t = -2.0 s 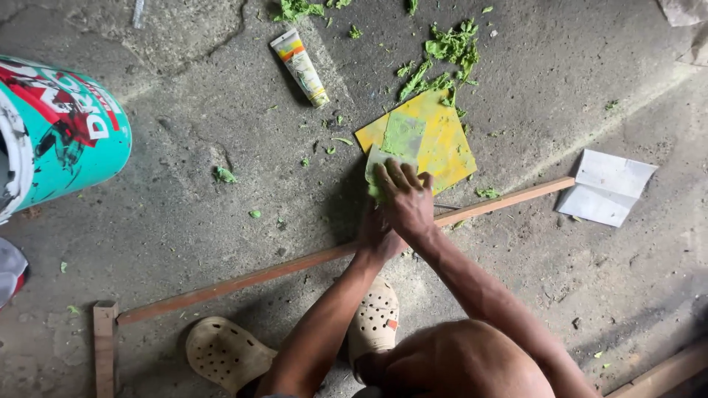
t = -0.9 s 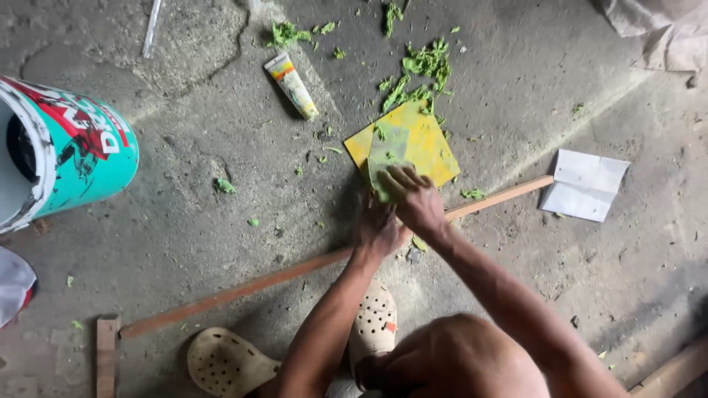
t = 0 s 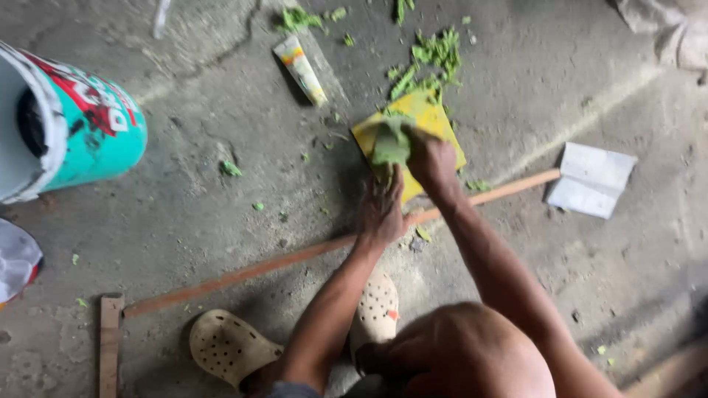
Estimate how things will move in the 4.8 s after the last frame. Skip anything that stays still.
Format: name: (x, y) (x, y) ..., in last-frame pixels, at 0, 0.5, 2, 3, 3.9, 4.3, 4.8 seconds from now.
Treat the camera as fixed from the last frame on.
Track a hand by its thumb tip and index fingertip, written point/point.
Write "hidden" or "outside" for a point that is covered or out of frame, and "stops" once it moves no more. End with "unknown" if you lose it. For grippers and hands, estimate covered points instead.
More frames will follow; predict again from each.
wide metal scraper with green-crusted grip: (393, 142) (392, 147) (390, 138) (374, 189) (371, 186) (371, 177) (417, 127)
small green-stained scraper: hidden hidden hidden (391, 164) (389, 162) (395, 161) (374, 159)
left hand: (413, 214)/(399, 173) (408, 215)/(400, 179) (415, 205)/(403, 172) (386, 231)/(387, 211) (375, 198)/(380, 187) (388, 211)/(382, 184) (383, 199)/(385, 176)
right hand: (411, 155)/(394, 136) (401, 160)/(384, 148) (398, 149)/(382, 138) (382, 208)/(365, 185) (380, 191)/(366, 176) (384, 192)/(363, 165) (414, 134)/(425, 125)

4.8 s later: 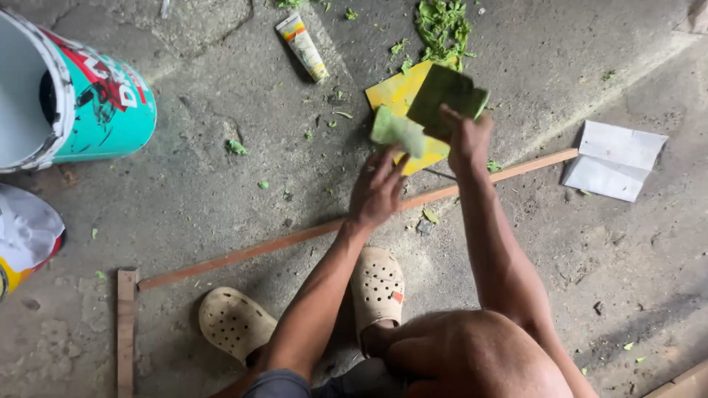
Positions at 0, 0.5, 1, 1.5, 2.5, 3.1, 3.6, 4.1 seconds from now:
wide metal scraper with green-crusted grip: (445, 99) (418, 121) (415, 112) (418, 121) (398, 159) (398, 148) (392, 151) (470, 113)
small green-stained scraper: (397, 133) (379, 136) (378, 135) (379, 136) (390, 142) (374, 151) (372, 146) (369, 141)
left hand: (405, 175)/(408, 151) (365, 145)/(366, 145) (364, 145)/(364, 132) (365, 145)/(365, 132) (377, 154)/(362, 153) (375, 159)/(365, 155) (370, 168)/(359, 155) (369, 163)/(364, 163)
right hand: (440, 106)/(453, 98) (415, 128)/(425, 128) (409, 123)/(420, 119) (408, 132)/(420, 127) (401, 180)/(391, 156) (397, 162)/(390, 148) (388, 160)/(384, 149) (468, 130)/(470, 106)

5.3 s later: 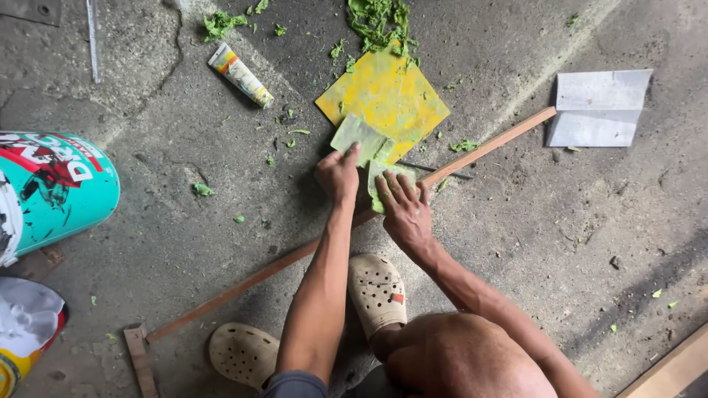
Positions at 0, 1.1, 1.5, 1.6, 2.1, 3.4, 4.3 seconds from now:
wide metal scraper with green-crusted grip: (388, 184) (407, 152) (417, 136) (414, 134) (404, 146) (386, 141) (379, 142)
small green-stained scraper: (361, 140) (370, 156) (362, 144) (359, 149) (369, 155) (357, 154) (356, 149)
left hand: (354, 145)/(352, 154) (365, 160)/(356, 178) (347, 166)/(348, 153) (346, 168)/(348, 157) (346, 164)/(349, 171) stops
right hand: (389, 200)/(376, 177) (403, 170)/(403, 168) (407, 155)/(411, 162) (403, 156)/(406, 162) (398, 165)/(404, 172) (381, 158)/(385, 154) (370, 163)/(377, 158)

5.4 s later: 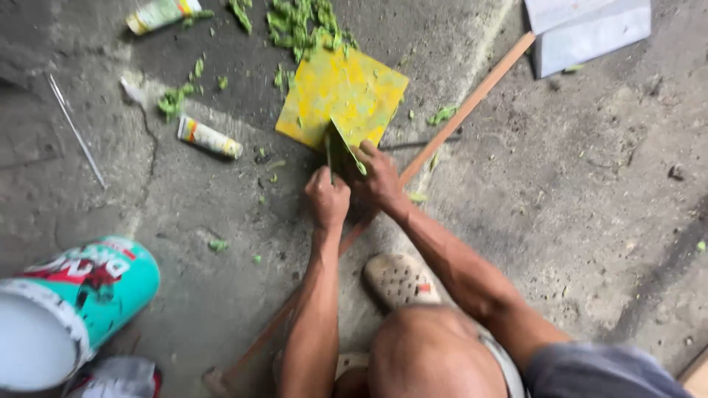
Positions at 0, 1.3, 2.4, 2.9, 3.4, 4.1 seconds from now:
wide metal scraper with green-crusted grip: (346, 148) (330, 147) (346, 135) (352, 101) (362, 128) (353, 125)
small green-stained scraper: (329, 155) hidden (325, 154) (333, 144) (342, 143) (341, 149)
right hand: (344, 169)/(348, 148) (338, 175)/(337, 145) (345, 151)/(346, 142) (352, 127)/(359, 127) (366, 147)/(373, 148) (370, 147)/(362, 131)

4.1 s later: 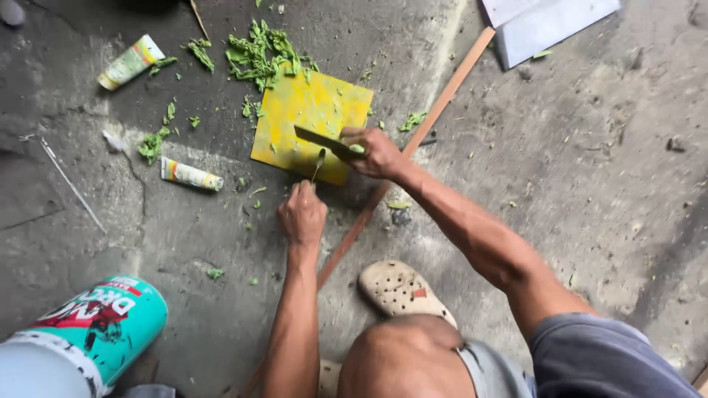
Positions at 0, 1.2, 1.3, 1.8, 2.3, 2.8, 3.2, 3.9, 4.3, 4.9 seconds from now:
wide metal scraper with green-crusted grip: (327, 142) (328, 192) (324, 190) (323, 175) (317, 138) (318, 169) (326, 169) (322, 120) (308, 193) (309, 194)
small green-stained scraper: (319, 166) (304, 172) (307, 167) (310, 158) (300, 170) (300, 160) (293, 164) (307, 173) (275, 180) (280, 207)
left hand: (307, 184)/(310, 193) (306, 194)/(307, 187) (314, 193)/(316, 186) (317, 199)/(321, 190) (303, 187)/(302, 189) (314, 181)/(312, 186) (310, 179)/(309, 182) (317, 184)/(316, 183) (310, 200)/(307, 209) (300, 229)/(302, 241)
right hand: (347, 160)/(337, 146) (344, 200)/(323, 185) (341, 197)/(319, 181) (337, 196)/(319, 168) (328, 147)/(315, 137) (333, 178)/(313, 168) (336, 183)/(318, 170) (334, 133)/(319, 123) (337, 206)/(294, 189) (326, 198)/(297, 170)

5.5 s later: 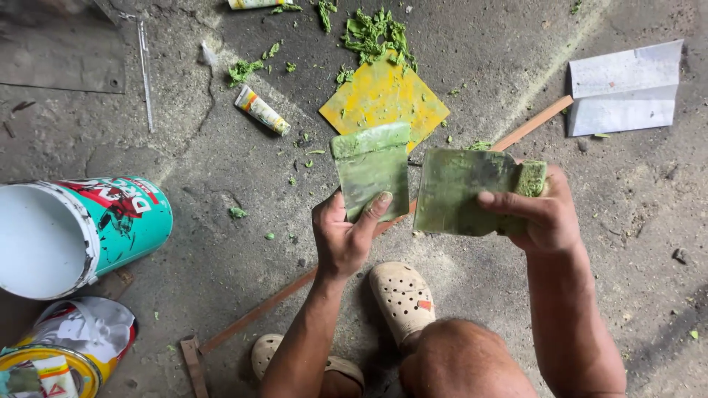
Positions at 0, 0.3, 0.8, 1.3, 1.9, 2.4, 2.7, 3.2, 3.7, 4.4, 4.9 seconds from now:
wide metal scraper with green-crusted grip: (472, 192) (461, 190) (448, 182) (424, 196) (413, 196) (426, 191) (439, 186) (489, 170) (396, 225) (383, 215) (407, 195)
small green-stained scraper: (373, 170) (376, 175) (373, 173) (365, 171) (361, 165) (366, 166) (383, 160) (368, 180) (360, 179) (365, 166) (354, 175)
left hand: (383, 198)/(379, 195) (390, 203)/(380, 203) (384, 200)/(387, 199) (383, 201)/(382, 205) (383, 206)/(373, 208) (391, 187)/(383, 198) (390, 181)/(383, 185) (377, 198)/(377, 199) (371, 223)/(369, 220) (380, 223)/(371, 234) (369, 204)/(371, 216)
right hand: (495, 195)/(513, 206) (482, 188)/(490, 192) (448, 191)/(462, 183) (442, 195)/(436, 177) (424, 206)/(435, 197) (446, 193)/(445, 179) (449, 195)/(446, 176) (481, 183)/(499, 173) (415, 261)/(394, 233) (390, 245)/(380, 215) (409, 209)/(403, 195)

